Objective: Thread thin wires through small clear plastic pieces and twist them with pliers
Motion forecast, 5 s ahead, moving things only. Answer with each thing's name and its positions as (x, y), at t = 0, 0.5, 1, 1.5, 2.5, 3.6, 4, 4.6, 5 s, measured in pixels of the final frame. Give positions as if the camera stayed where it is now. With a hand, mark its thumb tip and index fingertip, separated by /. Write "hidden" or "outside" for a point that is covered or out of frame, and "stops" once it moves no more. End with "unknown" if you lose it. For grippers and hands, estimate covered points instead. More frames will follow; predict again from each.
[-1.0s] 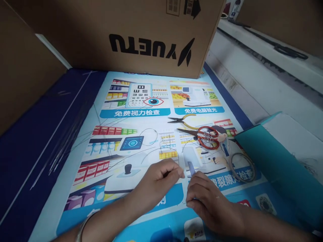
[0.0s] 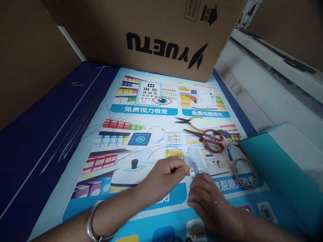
thin straight wire with small clear beads: (216, 202) (216, 202) (216, 205) (218, 212) (218, 217) (214, 214) (213, 215) (213, 215) (214, 225)
right hand: (192, 199)/(190, 205) (192, 200)/(191, 207) (192, 201)/(191, 207) (190, 201)/(189, 208) (191, 200)/(188, 208) (186, 204)/(184, 210) (185, 204)/(185, 210) (185, 203)/(184, 208) (186, 210)/(184, 212)

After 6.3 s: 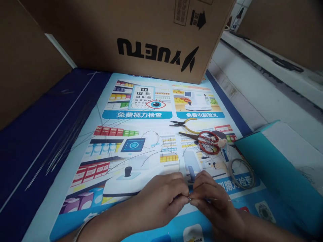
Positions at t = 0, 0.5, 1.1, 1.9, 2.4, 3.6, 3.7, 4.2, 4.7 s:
thin straight wire with small clear beads: (217, 200) (225, 186) (231, 177) (236, 201) (237, 195) (214, 193) (214, 193) (221, 186) (221, 182)
thin curved dark wire: (175, 153) (177, 153) (180, 154) (181, 156) (181, 155) (177, 155) stops
left hand: (186, 198)/(184, 204) (187, 190)/(186, 198) (190, 180)/(193, 186) (190, 191)/(186, 202) (197, 192)/(188, 205) (186, 195)/(184, 200) (186, 194)/(185, 199) (184, 189)/(185, 192) (183, 185)/(184, 189)
right hand: (195, 199)/(192, 203) (203, 189)/(204, 194) (206, 182)/(207, 189) (210, 197)/(209, 201) (208, 198)/(208, 200) (199, 193)/(198, 196) (199, 193)/(197, 195) (201, 188)/(203, 192) (200, 185)/(201, 189)

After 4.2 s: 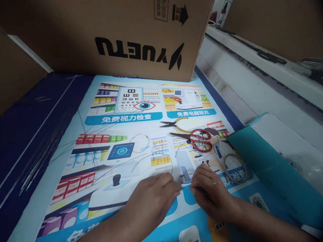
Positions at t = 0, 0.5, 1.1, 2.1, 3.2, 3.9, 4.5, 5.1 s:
thin straight wire with small clear beads: (214, 184) (213, 180) (212, 181) (212, 184) (215, 181) (217, 176) (211, 183) (203, 179)
thin curved dark wire: (169, 156) (169, 157) (169, 157) (168, 156) (168, 156) (169, 156) (168, 156) (162, 155)
left hand: (176, 191)/(178, 194) (175, 187)/(177, 191) (176, 188)/(177, 193) (175, 188)/(176, 193) (177, 191)/(179, 193) (171, 188)/(175, 191) (174, 188)/(175, 191) (163, 162)/(168, 167)
right hand: (194, 189)/(195, 192) (193, 185)/(193, 189) (193, 185)/(193, 189) (191, 185)/(191, 189) (193, 189)/(193, 195) (196, 181)/(196, 186) (188, 186)/(188, 191) (184, 182)/(185, 186)

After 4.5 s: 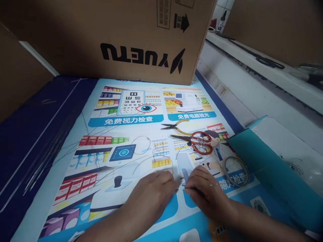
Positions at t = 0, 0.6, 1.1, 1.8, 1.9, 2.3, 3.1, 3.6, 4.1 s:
thin straight wire with small clear beads: (211, 186) (203, 181) (180, 185) (176, 186) (176, 186) (175, 189) (172, 192) (172, 191) (201, 171)
thin curved dark wire: (169, 158) (163, 157) (136, 156) (135, 155) (135, 155) (135, 156) (135, 154) (135, 154) (153, 156)
left hand: (175, 190)/(176, 193) (164, 164)/(169, 169) (138, 151)/(158, 157) (140, 151)/(158, 157) (140, 151)/(158, 157) (140, 151)/(158, 157) (142, 152)/(157, 158) (140, 152)/(156, 158) (167, 169)/(168, 172)
right hand: (188, 188)/(189, 193) (185, 184)/(186, 188) (158, 195)/(158, 202) (156, 197)/(157, 201) (156, 197)/(156, 202) (155, 198)/(156, 202) (152, 199)/(153, 204) (157, 197)/(153, 202) (176, 167)/(176, 170)

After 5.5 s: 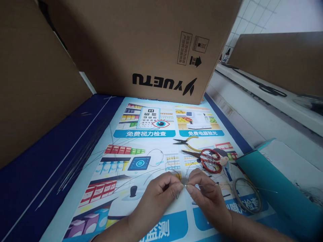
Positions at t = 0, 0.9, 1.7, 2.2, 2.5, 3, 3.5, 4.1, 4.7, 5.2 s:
thin straight wire with small clear beads: (217, 185) (219, 182) (221, 205) (221, 187) (220, 192) (225, 203) (223, 215) (222, 217) (221, 217) (222, 214)
left hand: (182, 181)/(179, 192) (182, 186)/(182, 191) (185, 186)/(178, 200) (184, 186)/(180, 195) (185, 189)/(183, 196) (181, 177)/(184, 193) (182, 179)/(187, 190) (182, 179)/(186, 189) (183, 179)/(186, 191) (184, 180)/(185, 196)
right hand: (190, 188)/(190, 190) (192, 184)/(193, 189) (193, 198)/(191, 202) (194, 189)/(195, 193) (194, 188)/(193, 192) (196, 193)/(197, 197) (194, 195)/(191, 200) stops

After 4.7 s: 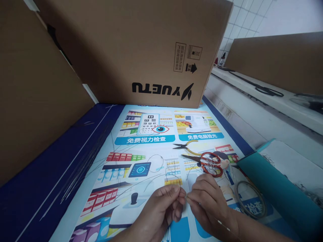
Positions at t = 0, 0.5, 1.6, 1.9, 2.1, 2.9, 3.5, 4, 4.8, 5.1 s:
thin straight wire with small clear beads: (220, 222) (221, 219) (217, 202) (217, 203) (217, 202) (215, 193) (210, 178) (211, 180) (224, 198) (226, 200)
left hand: (181, 183)/(185, 196) (182, 185)/(184, 202) (185, 190)/(178, 199) (183, 189)/(180, 197) (183, 188)/(180, 197) (184, 190)/(181, 200) (184, 196)/(185, 198) (181, 195)/(182, 202) (183, 198)/(182, 205) (181, 199)/(183, 203)
right hand: (194, 200)/(189, 205) (193, 199)/(189, 204) (190, 190)/(192, 198) (190, 190)/(192, 197) (189, 187)/(192, 195) (189, 188)/(192, 196) (193, 185)/(194, 194) (191, 189)/(194, 197) (196, 199)/(193, 201) (195, 200)/(192, 204)

